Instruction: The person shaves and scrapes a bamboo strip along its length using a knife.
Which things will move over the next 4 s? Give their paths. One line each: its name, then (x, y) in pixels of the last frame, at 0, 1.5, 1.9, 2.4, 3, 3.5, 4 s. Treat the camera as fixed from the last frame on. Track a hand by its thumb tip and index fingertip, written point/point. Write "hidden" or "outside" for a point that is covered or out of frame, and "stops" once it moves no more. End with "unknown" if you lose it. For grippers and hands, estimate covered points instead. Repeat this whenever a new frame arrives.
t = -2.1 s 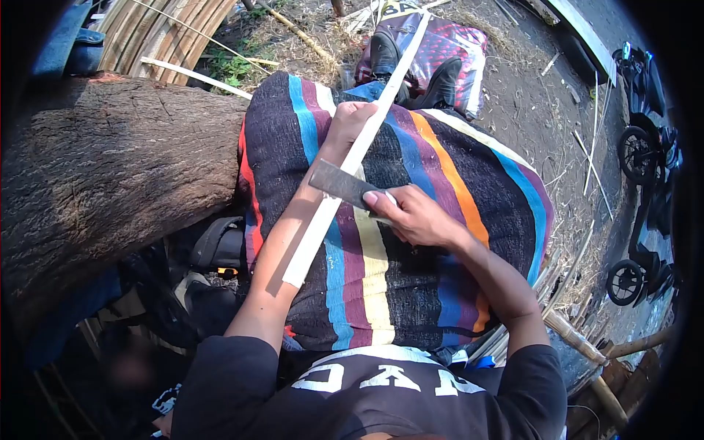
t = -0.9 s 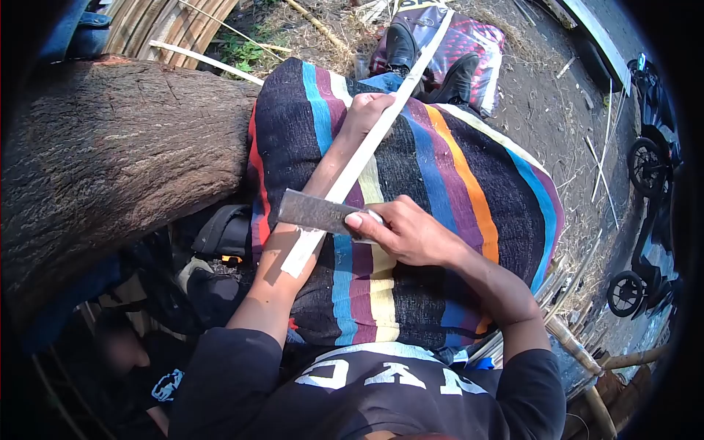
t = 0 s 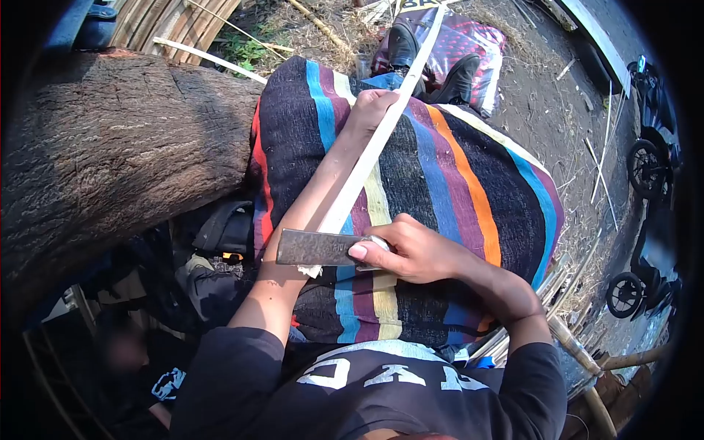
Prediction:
long pale bamboo strip: (378, 141) (377, 136) (374, 140) (377, 127) (371, 135) (390, 139) (422, 146)
broad-bladed knife: (341, 251) (434, 115) (410, 139) (386, 172) (367, 194) (410, 184) (452, 119)
left hand: (401, 94)/(403, 109) (398, 95)/(404, 102) (395, 87)/(402, 100) (392, 83)/(396, 98) (391, 86)/(394, 97) (401, 92)/(400, 110) (422, 116)/(420, 134)
right hand: (359, 240)/(376, 258) (434, 112)/(442, 147) (422, 129)/(433, 167) (394, 170)/(411, 197) (377, 198)/(388, 213) (421, 180)/(435, 211) (431, 112)/(438, 120)

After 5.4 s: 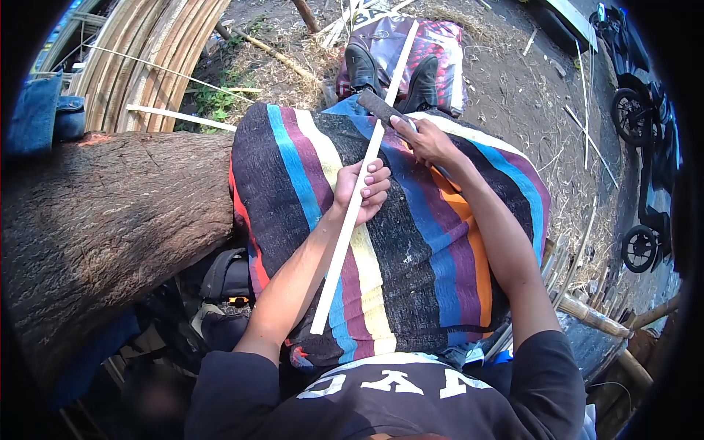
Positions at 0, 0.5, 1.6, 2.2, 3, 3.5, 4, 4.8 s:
long pale bamboo strip: (366, 167) (356, 167) (353, 166) (355, 162) (356, 159) (354, 155) (340, 154) (334, 160)
broad-bladed knife: (399, 123) (396, 133) (399, 128) (401, 124) (395, 127) (390, 130) (348, 196) (341, 213)
left hand: (371, 159)/(367, 168) (361, 153)/(360, 162) (356, 143)/(363, 153) (356, 135)/(361, 148) (357, 129)/(360, 141) (356, 123)/(360, 136) (341, 116)/(343, 134) (336, 120)/(338, 133)
right hand: (394, 120)/(407, 140) (393, 128)/(412, 154) (394, 130)/(402, 142) (394, 123)/(409, 147) (387, 130)/(407, 156) (382, 137)/(399, 165) (357, 198)/(374, 205) (350, 216)/(379, 222)

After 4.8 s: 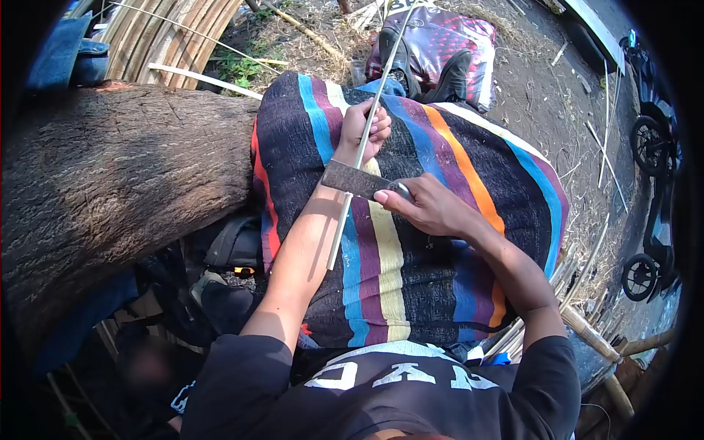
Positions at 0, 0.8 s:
broad-bladed knife: (372, 187) (351, 244)
right hand: (383, 191)/(408, 202) (366, 238)/(392, 238)

